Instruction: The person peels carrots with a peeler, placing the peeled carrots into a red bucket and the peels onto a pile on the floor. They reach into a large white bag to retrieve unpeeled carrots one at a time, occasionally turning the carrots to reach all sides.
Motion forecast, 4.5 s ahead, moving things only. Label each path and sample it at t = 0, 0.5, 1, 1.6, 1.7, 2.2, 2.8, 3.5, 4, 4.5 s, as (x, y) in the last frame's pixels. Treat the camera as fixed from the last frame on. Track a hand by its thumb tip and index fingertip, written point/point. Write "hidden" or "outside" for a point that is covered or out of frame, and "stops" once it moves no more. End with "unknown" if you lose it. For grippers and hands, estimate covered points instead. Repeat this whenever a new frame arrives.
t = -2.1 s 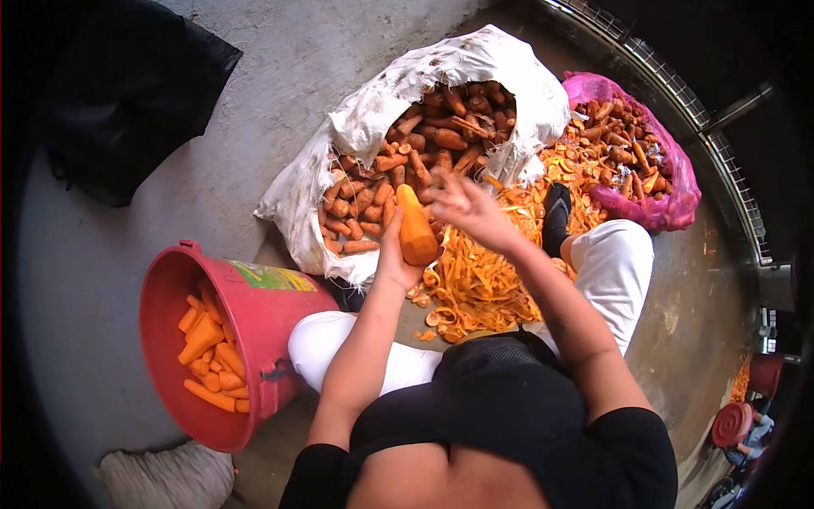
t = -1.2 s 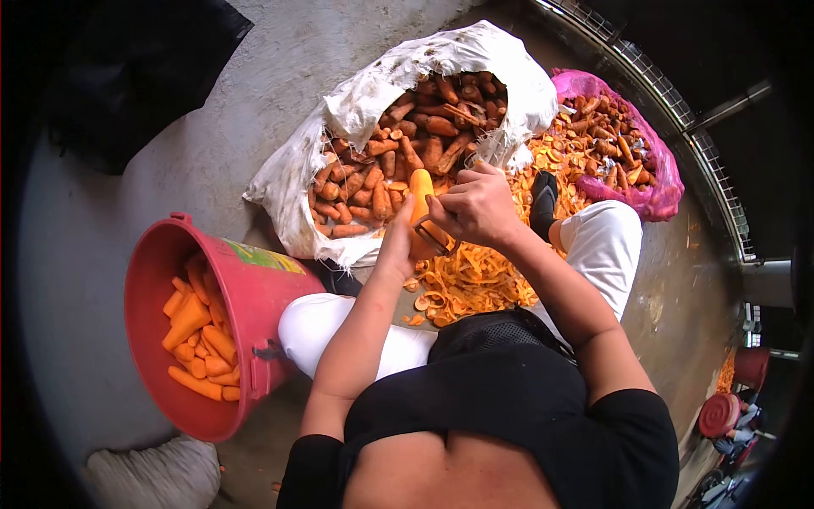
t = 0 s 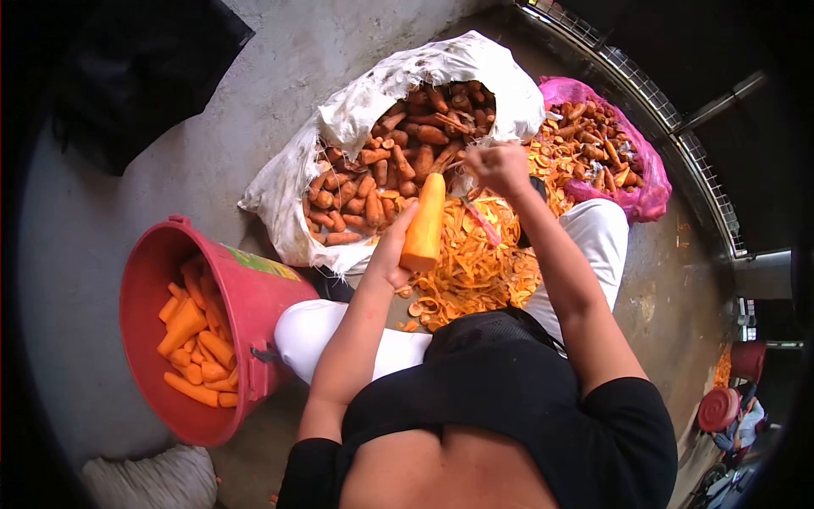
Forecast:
large peeled carrot: (425, 224) (424, 226) (417, 220) (422, 223) (417, 220) (417, 220) (418, 228) (406, 217) (355, 203) (205, 361)
metal vegetable peeler: (466, 183) (441, 234) (481, 165) (442, 238) (435, 228) (485, 151) (438, 242) (497, 178) (483, 201) (480, 211)
left hand: (412, 204)/(433, 209) (415, 202)/(430, 201) (409, 200)/(433, 203) (414, 201)/(434, 201) (411, 195)/(431, 196) (408, 197)/(435, 200) (410, 205)/(429, 204) (389, 194)/(437, 198) (323, 196)/(377, 188) (175, 267)/(164, 246)
right hand: (467, 151)/(482, 174) (438, 200)/(457, 213) (486, 139)/(493, 161) (436, 202)/(458, 212) (433, 194)/(449, 204) (496, 125)/(493, 148) (433, 203)/(451, 219) (518, 159)/(516, 187) (479, 211)/(490, 211) (482, 221)/(493, 218)

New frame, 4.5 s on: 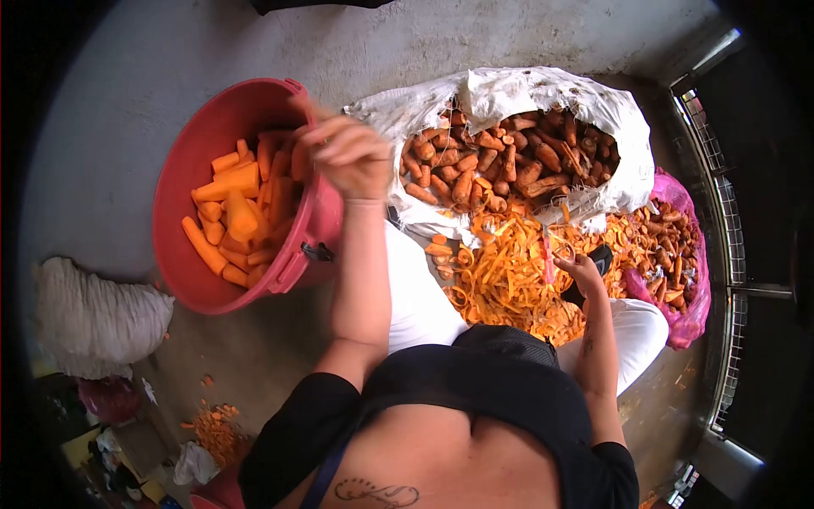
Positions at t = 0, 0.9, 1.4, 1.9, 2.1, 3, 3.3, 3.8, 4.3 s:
metal vegetable peeler: (560, 248) (551, 244) (560, 199) (575, 219) (564, 223) (552, 189) (557, 181) (611, 184) (571, 171)
slim unpeeled carrot: hidden hidden hidden (558, 177) (558, 177) (558, 177) (549, 174) (585, 147) (502, 161)
left hand: (290, 124)/(299, 97) (453, 109)/(450, 112) (487, 145)/(472, 106) (484, 180)/(480, 155) (485, 179)/(481, 156) (491, 184)/(486, 162) (490, 182)/(486, 160) (490, 182)/(484, 158) (490, 177)/(483, 153)
right hand: (557, 258)/(566, 262) (538, 258)/(544, 259) (570, 206)/(568, 188) (590, 231)/(582, 219) (584, 231)/(579, 226) (556, 194)/(567, 188) (551, 184)/(562, 187) (604, 178)/(595, 177) (574, 178)/(581, 174)

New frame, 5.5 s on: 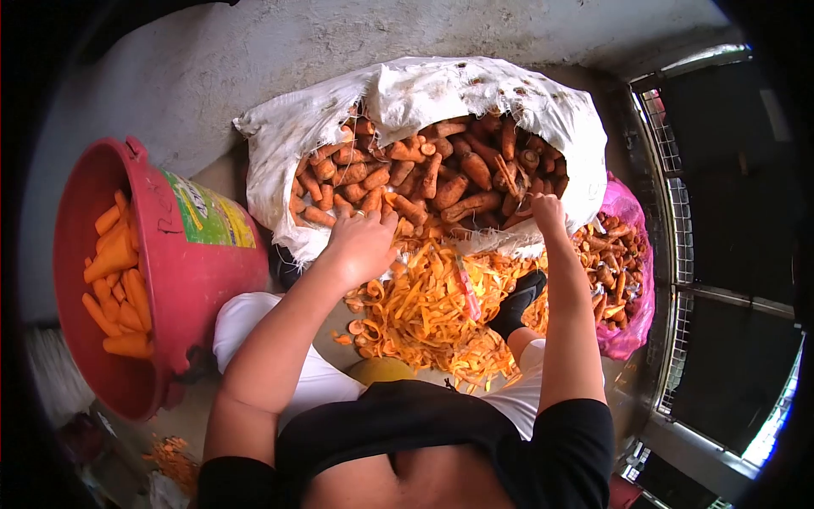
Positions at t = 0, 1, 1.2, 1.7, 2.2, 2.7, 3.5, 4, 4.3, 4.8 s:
metal vegetable peeler: (529, 204) (505, 134) (529, 143) (482, 212) (462, 290) (490, 285) (491, 303) (484, 301) (482, 311) (474, 356)
large thick carrot: hidden (484, 148) (505, 142) (439, 247) (421, 231) (426, 248) (421, 236) (422, 238) (416, 259) (416, 324)
pink-handled knife: (468, 291) (468, 291) (468, 291) (468, 291) (465, 277) (485, 275) (481, 276) (474, 271) (475, 296) (471, 365)
left hand: (391, 252)/(386, 216) (373, 249)/(370, 215) (370, 239)/(365, 205) (412, 274)/(421, 206) (407, 207)/(442, 248) (425, 287)/(414, 241) (422, 256)/(415, 219) (415, 261)/(418, 223) (419, 287)/(414, 248) (419, 352)/(414, 329)
right hand: (539, 202)/(543, 203) (504, 140)/(514, 145) (520, 144)/(513, 156) (485, 222)/(464, 228) (463, 302)/(476, 301) (481, 294)/(489, 280) (478, 291)/(482, 272) (476, 292)/(477, 272) (470, 309)/(469, 288) (466, 362)/(471, 357)

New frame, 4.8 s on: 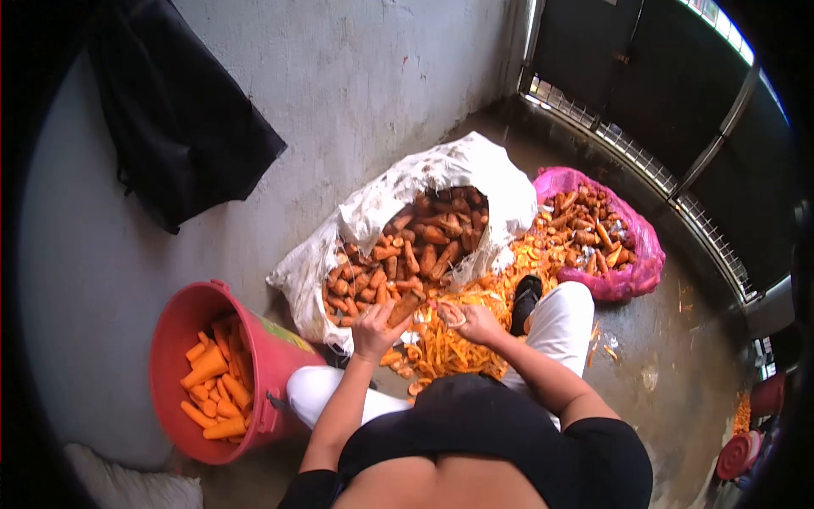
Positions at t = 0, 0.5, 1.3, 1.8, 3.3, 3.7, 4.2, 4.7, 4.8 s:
metal vegetable peeler: (452, 314) (473, 303) (480, 296) (447, 306) (417, 345) (423, 340) (429, 302) (459, 248) (453, 267)
large thick carrot: (403, 309) (397, 296) (400, 298) (399, 319) (407, 334) (415, 334) (425, 337) (410, 317) (404, 316)
pink-handled knife: (432, 304) hidden hidden (475, 323) stops
left hand: (407, 318)/(393, 301) (411, 303)/(391, 285) (416, 310)/(405, 293) (389, 305)/(406, 304) (400, 309)/(411, 316) (404, 310)/(418, 312) (416, 313)/(431, 317) (399, 302)/(421, 301) (393, 301)/(412, 299)
right hand: (443, 316)/(456, 321) (470, 307)/(481, 311) (478, 298)/(493, 296) (452, 304)/(446, 299) (413, 309)/(433, 316) (418, 306)/(433, 311) (430, 277)/(435, 283) (467, 228)/(477, 245) (465, 241)/(461, 266)

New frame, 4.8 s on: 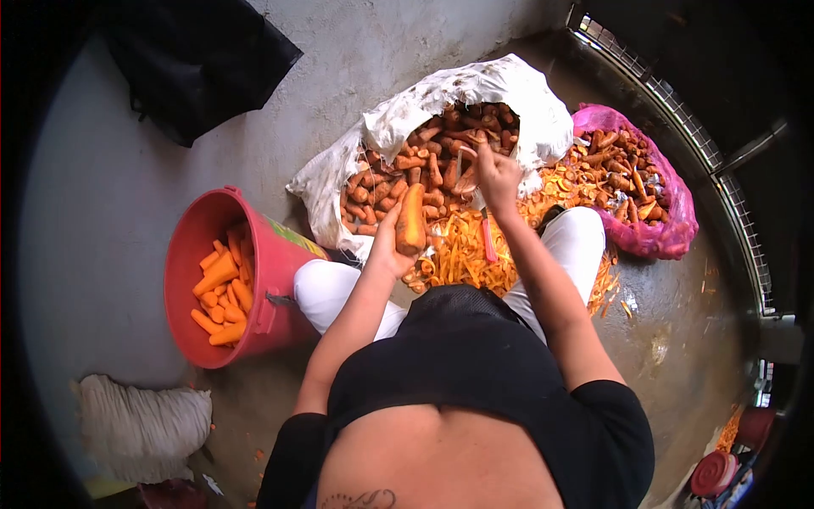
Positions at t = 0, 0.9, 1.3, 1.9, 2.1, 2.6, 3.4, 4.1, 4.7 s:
metal vegetable peeler: (466, 172) (429, 227) (429, 227) (420, 239) (416, 240) (406, 256) (409, 253) (465, 207) (463, 228)
large thick carrot: (411, 220) (381, 233) (384, 233) (377, 235) (373, 234) (351, 222) (352, 218) (420, 221) (451, 229)
left hand: (398, 202)/(419, 202) (367, 221)/(388, 223) (370, 220)/(391, 222) (363, 222)/(385, 224) (360, 222)/(380, 222) (336, 212)/(357, 209) (339, 210)/(360, 205) (410, 204)/(429, 212) (446, 203)/(460, 208)
right hand: (480, 146)/(475, 173) (434, 223)/(432, 237) (435, 222)/(435, 239) (435, 220)/(435, 243) (432, 223)/(432, 244) (420, 261)/(419, 244) (424, 258)/(425, 244) (467, 175)/(475, 201) (467, 197)/(473, 203)

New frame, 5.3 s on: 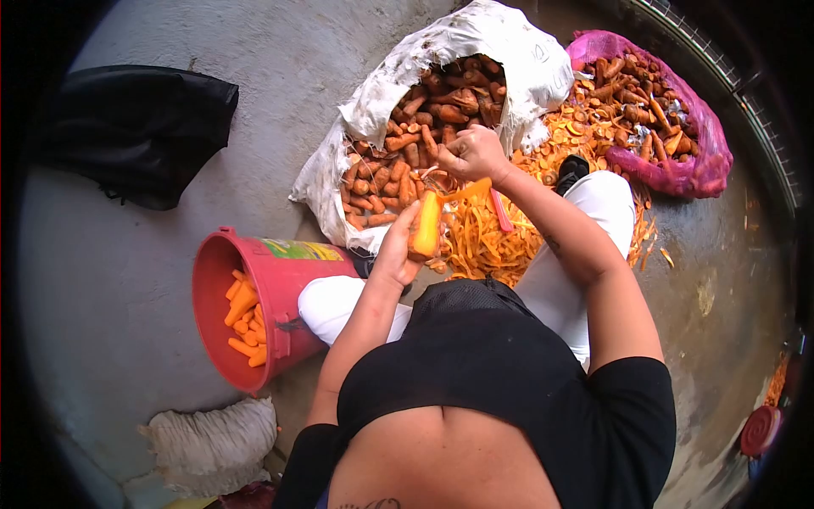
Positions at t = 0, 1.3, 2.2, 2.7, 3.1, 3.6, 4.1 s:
metal vegetable peeler: (441, 178) (430, 232) (426, 237) (425, 212) (455, 149) (424, 240) (436, 186)
left hand: (414, 202)/(435, 202) (405, 198)/(425, 198) (401, 208)/(422, 211) (405, 207)/(426, 208) (399, 214)/(427, 217) (403, 212)/(422, 212) (407, 214)/(428, 219)
right hand: (439, 151)/(450, 159) (426, 190)/(441, 197) (424, 199)/(438, 205) (431, 181)/(443, 188) (461, 122)/(476, 137) (421, 201)/(441, 206) (433, 157)/(442, 164)

